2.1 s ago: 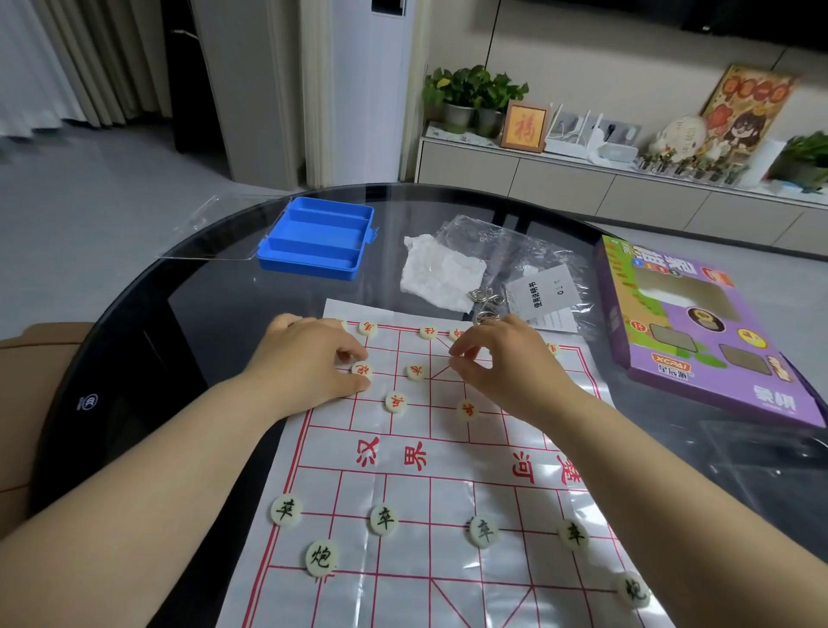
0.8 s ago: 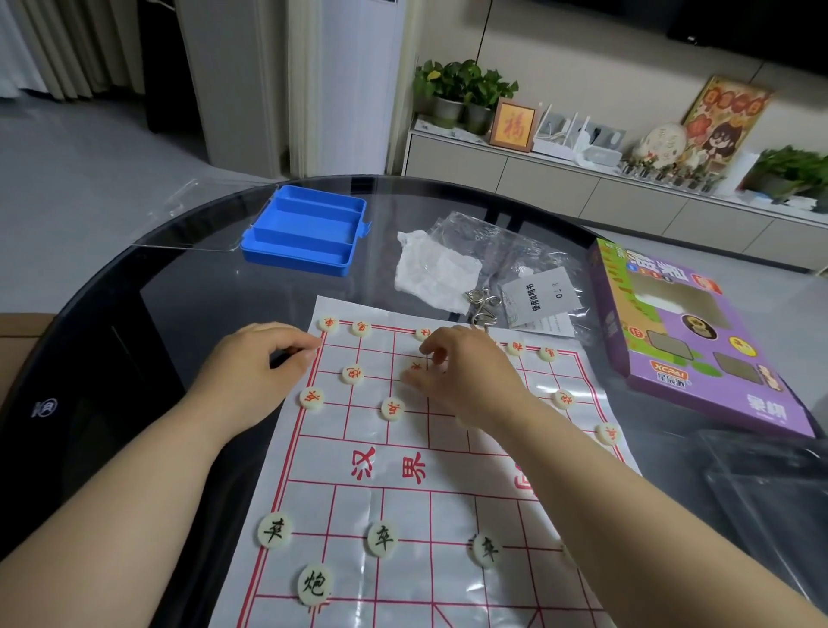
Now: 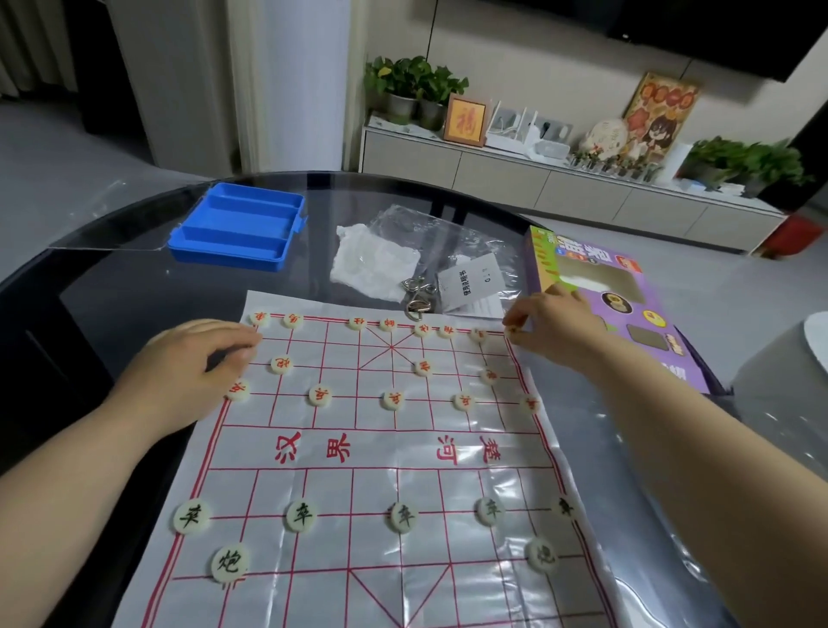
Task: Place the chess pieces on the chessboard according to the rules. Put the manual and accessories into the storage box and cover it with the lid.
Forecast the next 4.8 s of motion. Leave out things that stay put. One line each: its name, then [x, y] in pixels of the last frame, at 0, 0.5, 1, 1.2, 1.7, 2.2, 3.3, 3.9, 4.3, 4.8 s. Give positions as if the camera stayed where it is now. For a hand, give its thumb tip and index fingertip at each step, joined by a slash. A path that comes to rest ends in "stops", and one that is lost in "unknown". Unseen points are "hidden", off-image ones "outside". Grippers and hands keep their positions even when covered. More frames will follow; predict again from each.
round chess piece with red character: [422, 366] [422, 366] [422, 366] [414, 354] [394, 321] [328, 319] [318, 319] stops
right hand: [506, 321]/[498, 314] [500, 321]/[494, 313] [450, 340]/[446, 324] [410, 356]/[409, 333] [382, 317]/[378, 307] [323, 312]/[313, 293] [375, 297]/[365, 282] [433, 312]/[422, 302] [380, 318]/[380, 302] [383, 320]/[383, 302]

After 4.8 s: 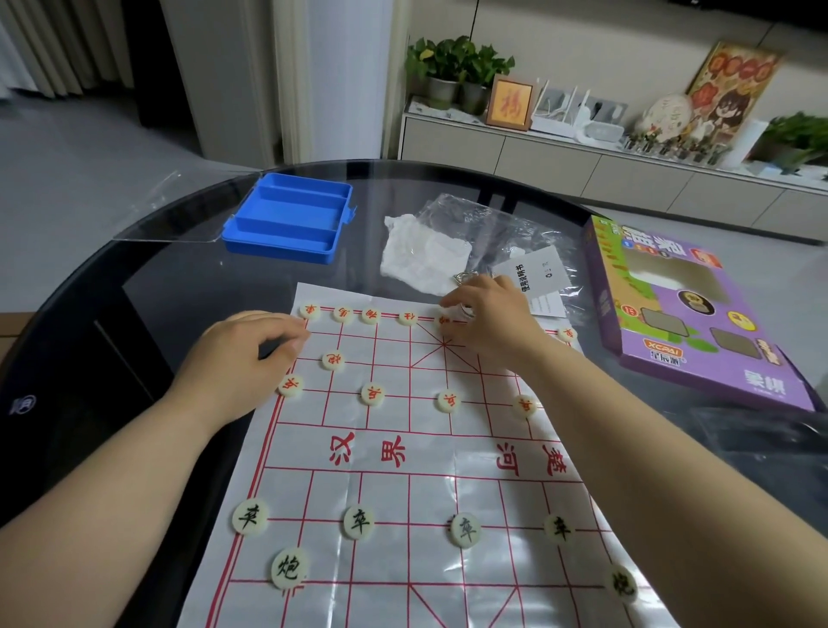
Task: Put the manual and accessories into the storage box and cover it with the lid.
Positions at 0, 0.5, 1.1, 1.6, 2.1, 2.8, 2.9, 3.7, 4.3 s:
blue storage box with clear lid: [290, 216] [290, 216] [290, 216] [290, 216] [292, 216] [263, 235] [256, 236] [206, 277] [186, 344]
white instruction manual: [533, 273] [533, 273] [533, 273] [533, 273] [522, 287] [536, 270] [544, 266] [595, 248] [454, 259]
left hand: [295, 331]/[307, 318] [294, 331]/[307, 318] [293, 332]/[303, 320] [274, 273]/[278, 249] [248, 250]/[246, 225] [206, 266]/[200, 257] [199, 269]/[192, 260] [137, 341]/[132, 330] [93, 428]/[94, 422]
right hand: [437, 318]/[436, 298] [534, 316]/[515, 304] [566, 319]/[544, 314] [545, 280]/[567, 246] [545, 294]/[561, 278] [560, 277]/[555, 272] [566, 273]/[557, 267] [623, 252]/[624, 256] [487, 279]/[481, 261]

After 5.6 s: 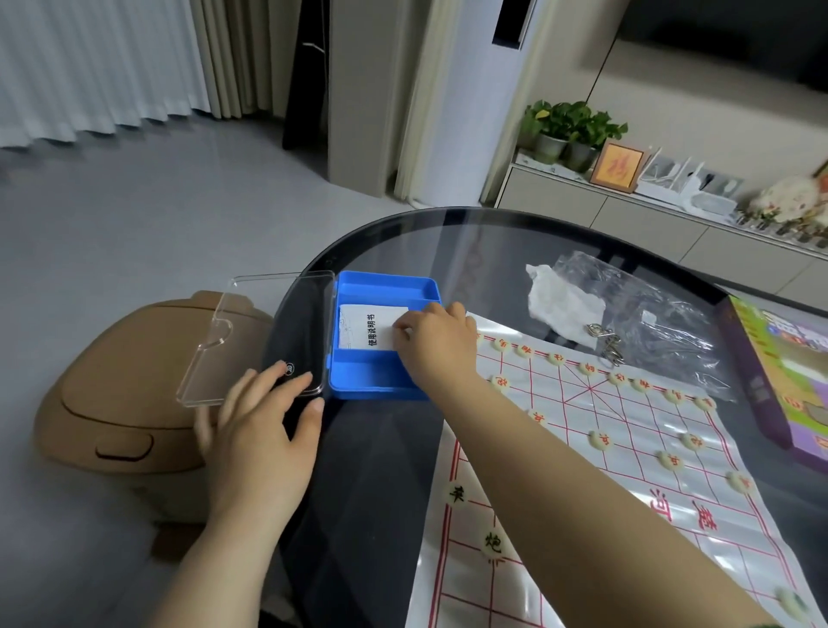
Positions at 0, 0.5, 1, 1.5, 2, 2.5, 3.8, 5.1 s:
white instruction manual: [373, 328] [387, 323] [398, 320] [401, 322] [403, 318] [403, 318] [366, 329] [366, 329]
metal puzzle rings: [605, 343] [603, 338] [600, 333] [604, 334] [622, 344] [635, 318] [374, 373] [389, 381]
left hand: [319, 402]/[310, 377] [416, 357]/[416, 330] [417, 365]/[402, 349] [413, 370]/[405, 348] [400, 370]/[395, 348] [405, 368]/[400, 343] [226, 364]/[151, 353] [383, 376]/[371, 357]
right hand: [407, 315]/[399, 320] [579, 326]/[573, 300] [601, 333]/[583, 318] [612, 339]/[592, 320] [623, 331]/[612, 319] [636, 303]/[632, 299] [411, 329]/[389, 322] [450, 338]/[425, 328]

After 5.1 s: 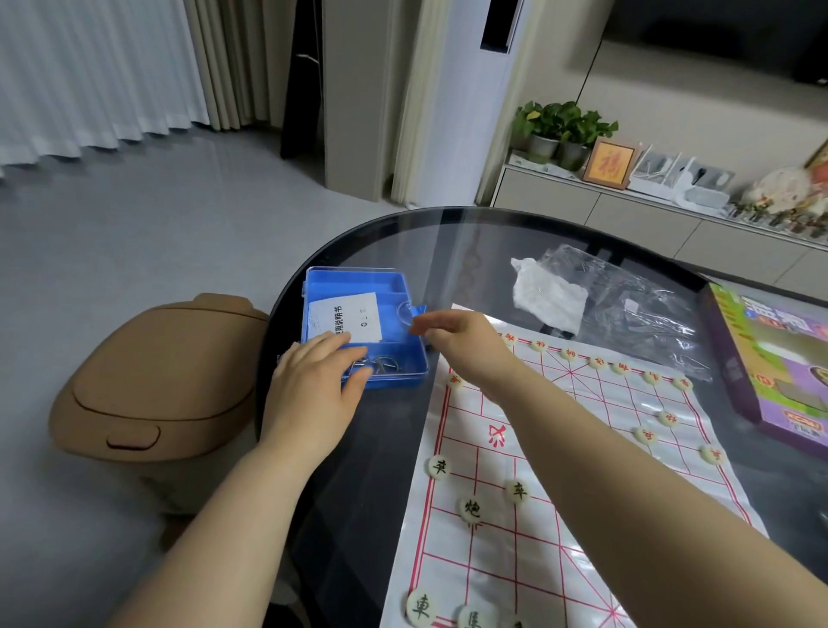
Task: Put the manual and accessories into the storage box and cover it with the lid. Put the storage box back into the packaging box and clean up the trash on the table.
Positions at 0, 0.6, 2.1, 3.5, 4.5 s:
blue storage box with clear lid: [362, 324] [358, 321] [369, 305] outside outside
white instruction manual: [344, 319] [340, 311] [348, 296] outside outside
metal puzzle rings: [375, 366] [368, 362] [377, 374] outside outside
left hand: [369, 361]/[359, 346] [357, 344]/[305, 303] [348, 331]/[339, 293] outside outside
right hand: [433, 326]/[410, 318] [397, 321]/[400, 300] [416, 290]/[402, 304] outside outside

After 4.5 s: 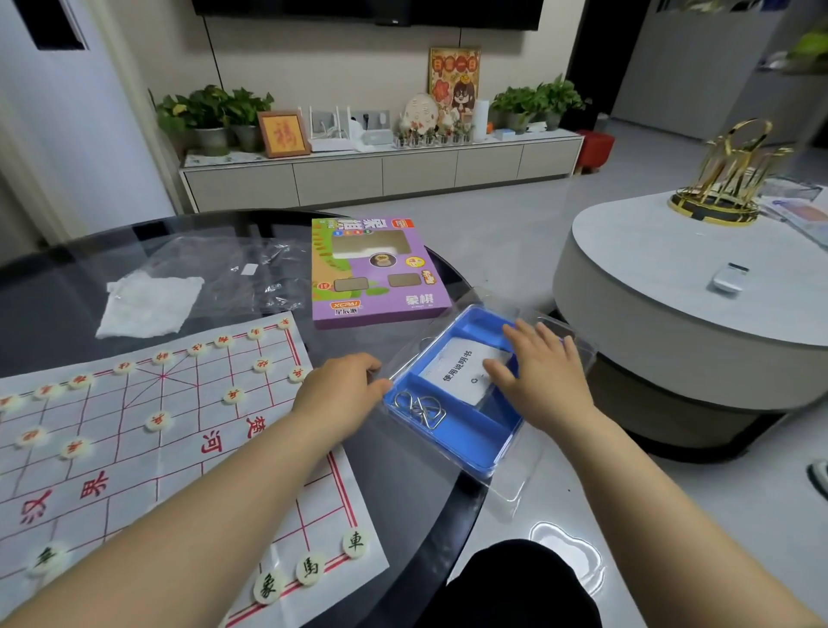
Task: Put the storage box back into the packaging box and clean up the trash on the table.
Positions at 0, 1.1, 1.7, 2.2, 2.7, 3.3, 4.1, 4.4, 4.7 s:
blue storage box with clear lid: [466, 386] [479, 390] [524, 372] [541, 376] [591, 433] [530, 459] [553, 460] [537, 446] [528, 433]
white instruction manual: [464, 369] [468, 375] [507, 358] [519, 357] [557, 423] [504, 450] [522, 449] [511, 435] [501, 424]
metal puzzle rings: [419, 408] [425, 413] [480, 410] [501, 418] [569, 505] [541, 533] [560, 545] [538, 529] [529, 498]
clear plastic packaging tray: [479, 401] [489, 390] [521, 370] [537, 373] [587, 431] [523, 462] [546, 467] [532, 455] [526, 443]
purple chess packaging box: [375, 267] [375, 267] [375, 267] [379, 263] [413, 270] [425, 287] [430, 288] [421, 284] [439, 288]
left hand: [388, 372]/[377, 354] [394, 375]/[382, 358] [341, 326]/[331, 274] [355, 296]/[368, 269] [419, 294]/[410, 292] [420, 307]/[417, 301] [390, 349]/[413, 331] [389, 339]/[407, 326] [405, 334]/[420, 323]
right hand: [486, 350]/[502, 312] [502, 400]/[520, 394] [555, 386]/[548, 364] [569, 383]/[559, 364] [632, 456]/[590, 401] [574, 436]/[528, 406] [612, 451]/[543, 410] [592, 431]/[535, 394] [564, 415]/[527, 393]

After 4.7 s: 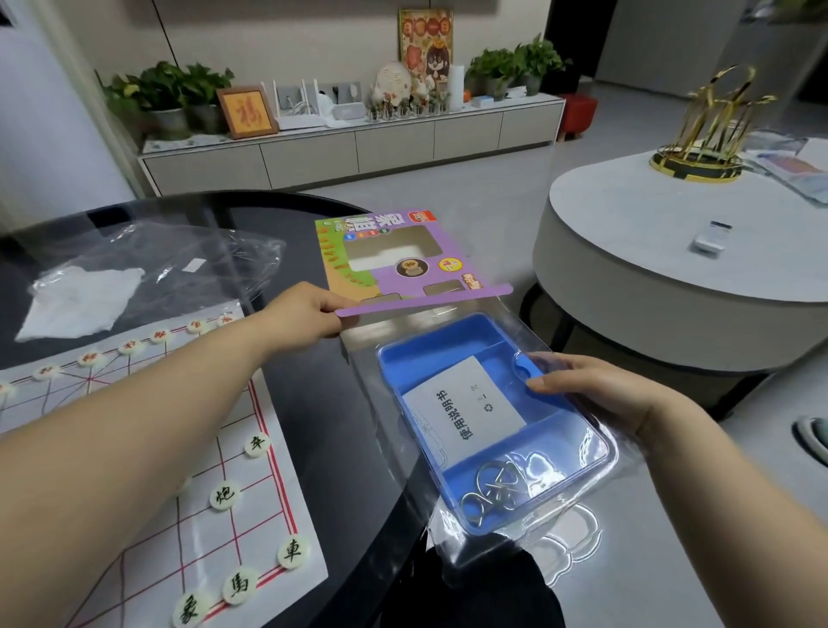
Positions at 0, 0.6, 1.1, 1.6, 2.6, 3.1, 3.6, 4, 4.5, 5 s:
blue storage box with clear lid: [492, 417] [468, 394] [454, 397] [442, 380] [413, 304] [401, 278] [397, 282] [364, 180] [342, 107] [342, 96]
white instruction manual: [462, 409] [438, 376] [428, 378] [413, 346] [390, 295] [385, 290] hidden hidden hidden hidden
metal puzzle rings: [493, 488] [458, 443] [443, 446] [422, 388] hidden hidden hidden hidden hidden hidden
clear plastic packaging tray: [492, 427] [475, 403] [461, 407] [447, 394] [415, 390] [408, 348] [398, 293] [363, 169] [346, 98] hidden
purple chess packaging box: [404, 265] [406, 275] [410, 278] [428, 297] [411, 302] [412, 301] [405, 264] [365, 188] [348, 184] [349, 190]
left hand: [357, 317]/[373, 304] [369, 338]/[376, 346] [358, 330]/[389, 320] [370, 359]/[398, 345] [367, 365]/[389, 349] [364, 385]/[377, 355] [321, 245]/[326, 238] [260, 100]/[267, 100] [258, 47]/[263, 62] [272, 60]/[248, 54]
right hand: [528, 396]/[491, 373] [496, 347]/[493, 350] [524, 431]/[527, 419] [492, 377]/[497, 367] [461, 369]/[492, 334] [464, 356]/[495, 319] [476, 243]/[468, 253] [464, 111]/[466, 156] [425, 50]/[452, 92] [411, 65]/[416, 75]

